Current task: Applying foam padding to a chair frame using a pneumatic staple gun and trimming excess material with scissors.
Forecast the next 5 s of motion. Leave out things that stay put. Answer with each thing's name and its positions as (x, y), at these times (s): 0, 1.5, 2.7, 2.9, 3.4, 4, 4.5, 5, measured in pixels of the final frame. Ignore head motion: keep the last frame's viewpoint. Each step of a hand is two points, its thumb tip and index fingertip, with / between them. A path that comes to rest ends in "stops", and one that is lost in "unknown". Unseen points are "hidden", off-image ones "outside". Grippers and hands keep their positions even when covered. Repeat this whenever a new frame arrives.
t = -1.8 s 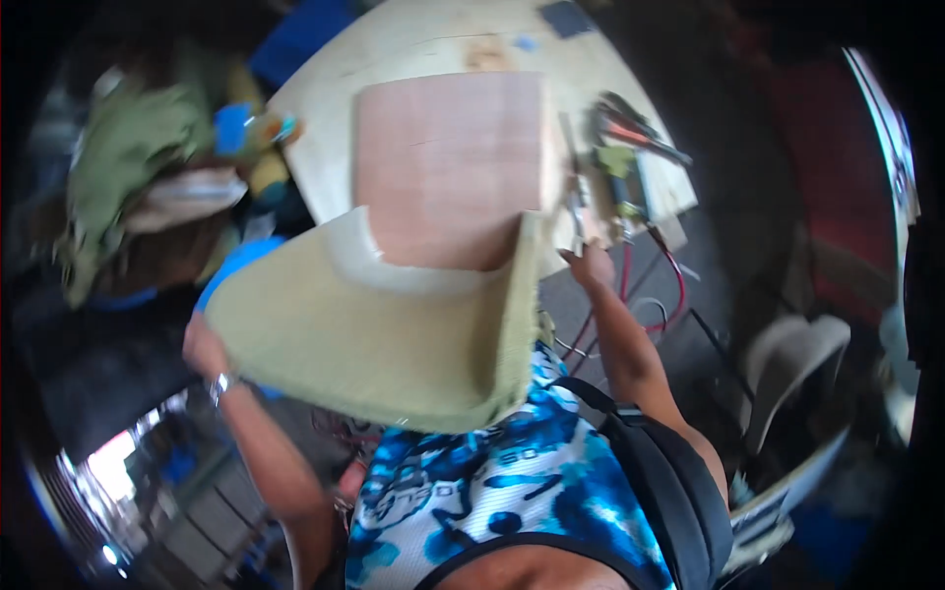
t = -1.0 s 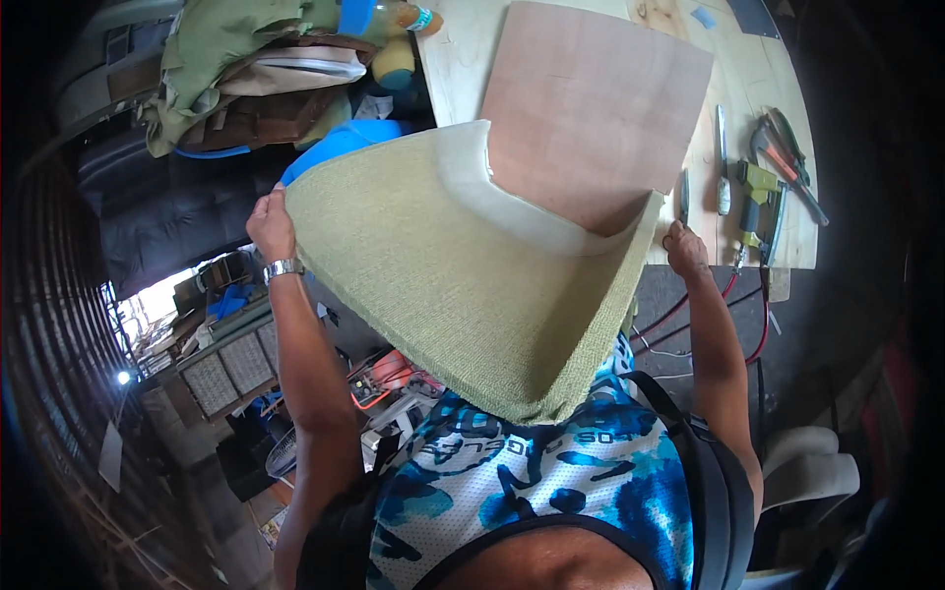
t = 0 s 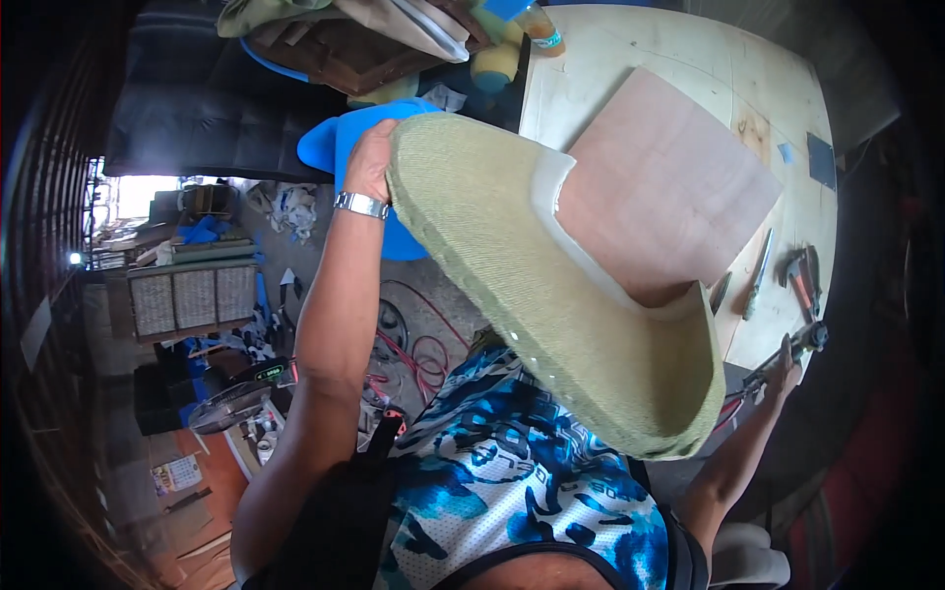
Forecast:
wooden chair frame with green fabric: (583, 280) (448, 173) (416, 157) (421, 164) (425, 153) (466, 190) (444, 126) (427, 110)
yellow-green pneumatic staple gun: (797, 348) (425, 42) (451, 45) (441, 72) (468, 83) (682, 548) (472, 386) (443, 366)
left hand: (395, 114)/(417, 116) (511, 134)/(526, 112) (481, 126)/(488, 111) (481, 123)/(494, 111) (379, 51)/(419, 37) (427, 116)/(445, 116) (363, 86)/(370, 69) (420, 191)/(448, 134)
right hand: (782, 341)/(782, 352) (383, 73)/(439, 34) (428, 108)/(519, 31) (447, 137)/(551, 46) (457, 157)/(550, 78) (712, 561)/(709, 571) (534, 420)/(530, 433) (533, 400)/(527, 409)

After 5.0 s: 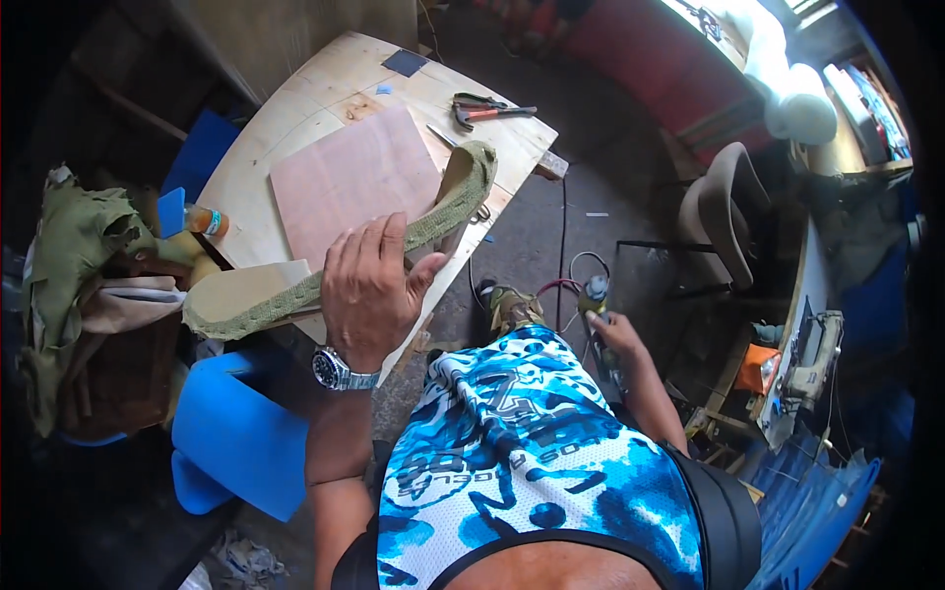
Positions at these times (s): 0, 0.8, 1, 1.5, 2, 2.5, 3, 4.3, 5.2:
wooden chair frame with green fabric: (354, 229) (311, 329) (318, 324) (318, 321) (319, 312) (292, 310) (297, 285) (265, 225) (337, 202)
yellow-green pneumatic staple gun: (595, 305) (538, 237) (536, 234) (562, 250) (589, 230) (517, 239) (494, 248) (463, 222) (482, 176)
left hand: (445, 259)/(397, 217) (395, 363)/(348, 337) (403, 360)/(361, 331) (415, 350)/(364, 318) (415, 360)/(352, 315) (353, 360)/(319, 318) (313, 397)/(267, 367) (99, 255)/(110, 226) (315, 253)/(274, 257)
right hand: (587, 315)/(592, 328) (536, 318)/(529, 308) (532, 315)/(536, 296) (564, 338)/(582, 311) (588, 253)/(593, 268) (541, 261)/(533, 271) (509, 259)/(494, 231) (475, 244)/(478, 225) (434, 71)/(433, 66)

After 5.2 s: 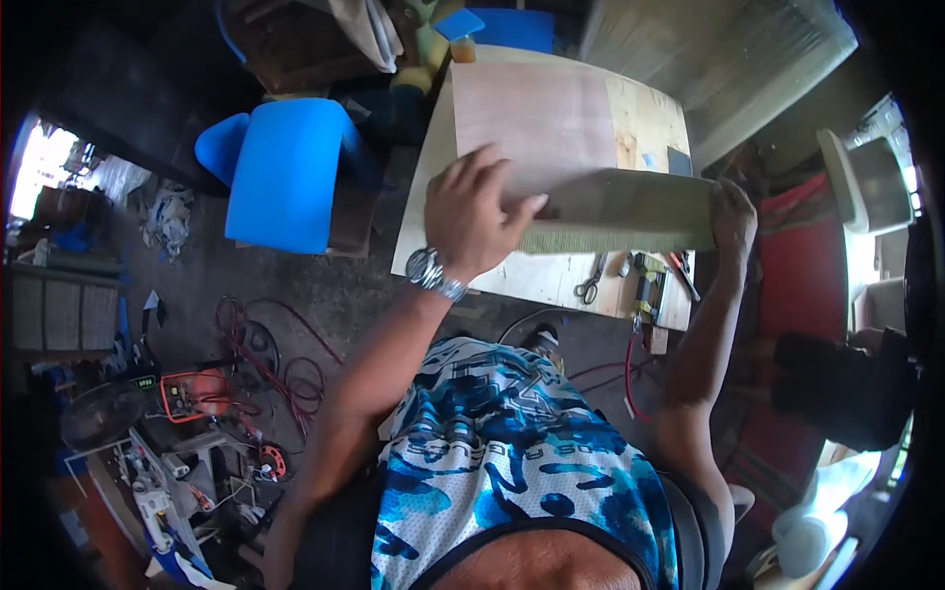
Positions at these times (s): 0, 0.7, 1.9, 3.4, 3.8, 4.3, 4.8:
wooden chair frame with green fabric: (576, 184) (554, 247) (541, 243) (548, 203) (542, 206) (545, 194) (554, 202)
left hand: (532, 199)/(505, 167) (444, 307)/(436, 285) (439, 321)/(426, 283) (479, 182)/(464, 174) (480, 161)/(473, 167) (482, 160)/(474, 163) (506, 186)/(505, 161)
right hand: (719, 185)/(721, 179) (623, 369)/(647, 353) (567, 246)/(584, 242) (568, 313)/(595, 297) (453, 252)/(471, 234) (483, 172)/(497, 161) (517, 186)/(533, 172)

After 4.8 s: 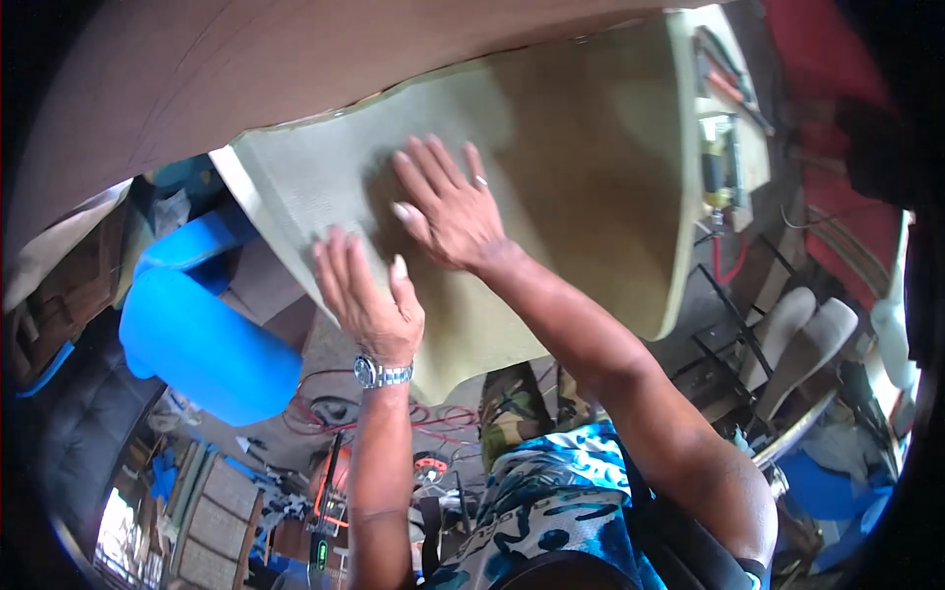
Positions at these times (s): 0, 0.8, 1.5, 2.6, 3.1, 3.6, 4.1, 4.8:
wooden chair frame with green fabric: (495, 140) (495, 140) (495, 140) (495, 140) (495, 140) (495, 140) (495, 140) (462, 116)
yellow-green pneumatic staple gun: (719, 155) (719, 155) (719, 155) (719, 155) (719, 155) (700, 127) (747, 290) (659, 391)
left hand: (394, 262)/(348, 235) (446, 206)/(393, 178) (481, 212)/(431, 173) (590, 237)/(582, 193) (592, 208)/(583, 164) (566, 226)/(548, 185) (494, 401)/(467, 389) (401, 343)/(364, 329)
right hand: (408, 213)/(410, 157) (539, 141)/(562, 92) (540, 198)/(549, 144) (612, 367)/(606, 346) (710, 206)/(724, 184) (688, 170)/(706, 149) (731, 311)/(736, 304) (657, 405)/(667, 387)

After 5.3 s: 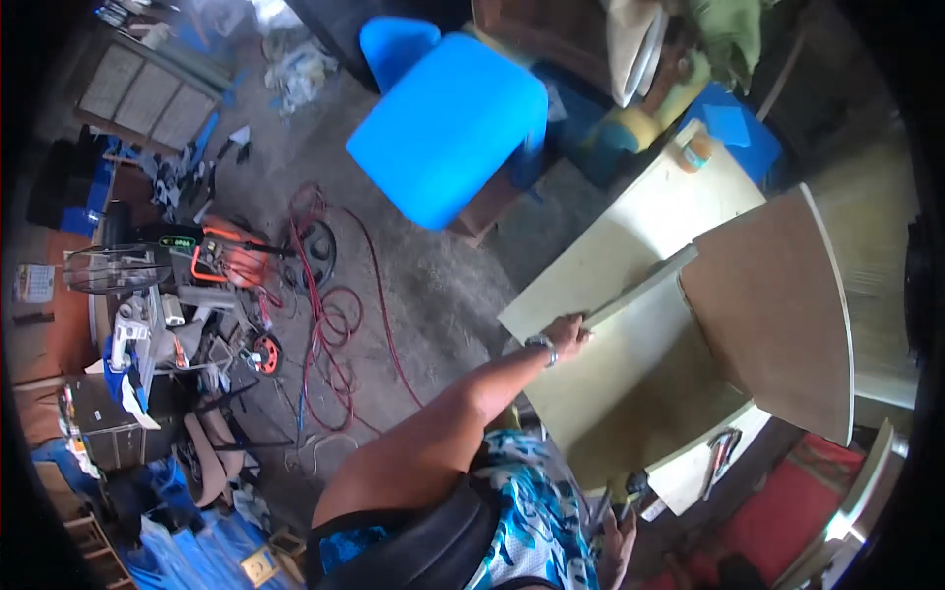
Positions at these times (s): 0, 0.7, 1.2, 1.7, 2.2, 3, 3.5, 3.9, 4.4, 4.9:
wooden chair frame with green fabric: (687, 361) (688, 358) (666, 326) (655, 306) (651, 310) (663, 315) (662, 324) (693, 328) (730, 383) (748, 440)
yellow-green pneumatic staple gun: (632, 493) (598, 526) (671, 489) (693, 479) (685, 491) stops
black-handled scissors: hidden hidden hidden hidden (642, 423) (638, 441) (624, 469) (628, 461) (634, 441) (660, 489)
left hand: (588, 335)/(581, 316) (568, 348)/(566, 332) (539, 311)/(525, 304) (533, 299)/(511, 290) (532, 298)/(509, 290) (536, 305)/(514, 298) (537, 303)/(533, 316) (546, 305)/(546, 309) (613, 423)/(610, 390) (668, 506)/(678, 455)
right hand: (607, 515)/(611, 507) (577, 544)/(578, 546) (640, 495)/(652, 495) (660, 467)/(665, 465) (628, 442)/(629, 442) (628, 443)/(628, 449) (611, 469)/(605, 467) (618, 460)/(610, 458) (628, 445)/(616, 447) (650, 495)/(643, 489)

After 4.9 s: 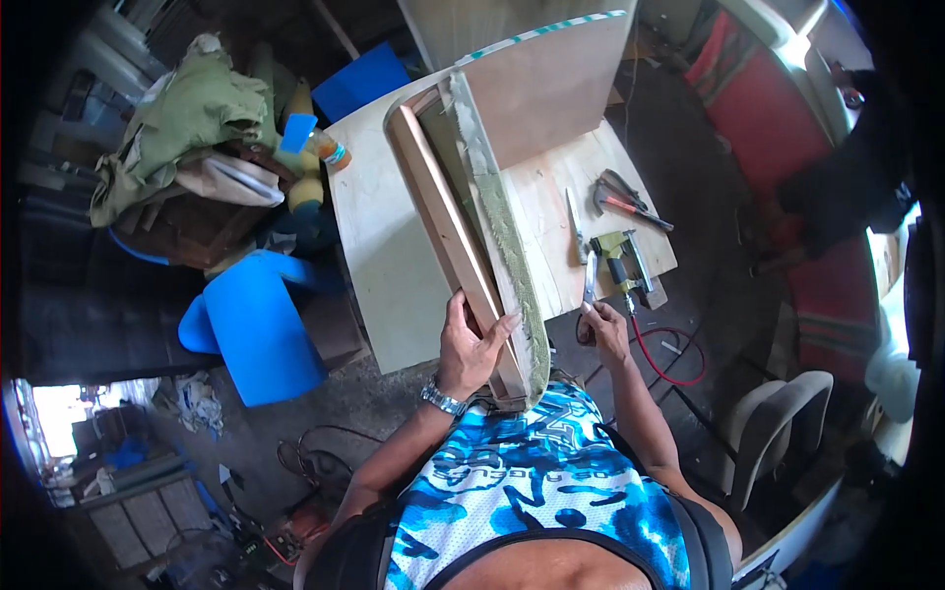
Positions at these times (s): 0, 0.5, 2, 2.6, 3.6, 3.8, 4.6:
wooden chair frame with green fabric: (487, 206) (483, 205) (494, 207) (504, 211) (522, 210) (521, 210) (532, 211)
black-handled scissors: (589, 292) (571, 286) (571, 367) (564, 330) (559, 278) (565, 261) (587, 257)
left hand: (513, 320)/(475, 290) (476, 294)/(470, 260) (484, 169)/(491, 163) (499, 173)/(507, 169) (531, 175)/(536, 174) (538, 172)/(541, 173) (546, 189)/(555, 174)
right hand: (587, 307)/(583, 310) (569, 329)/(573, 289) (545, 402)/(559, 402) (541, 375)/(580, 373) (536, 323)/(576, 323) (539, 306)/(577, 308) (573, 309)/(602, 307)

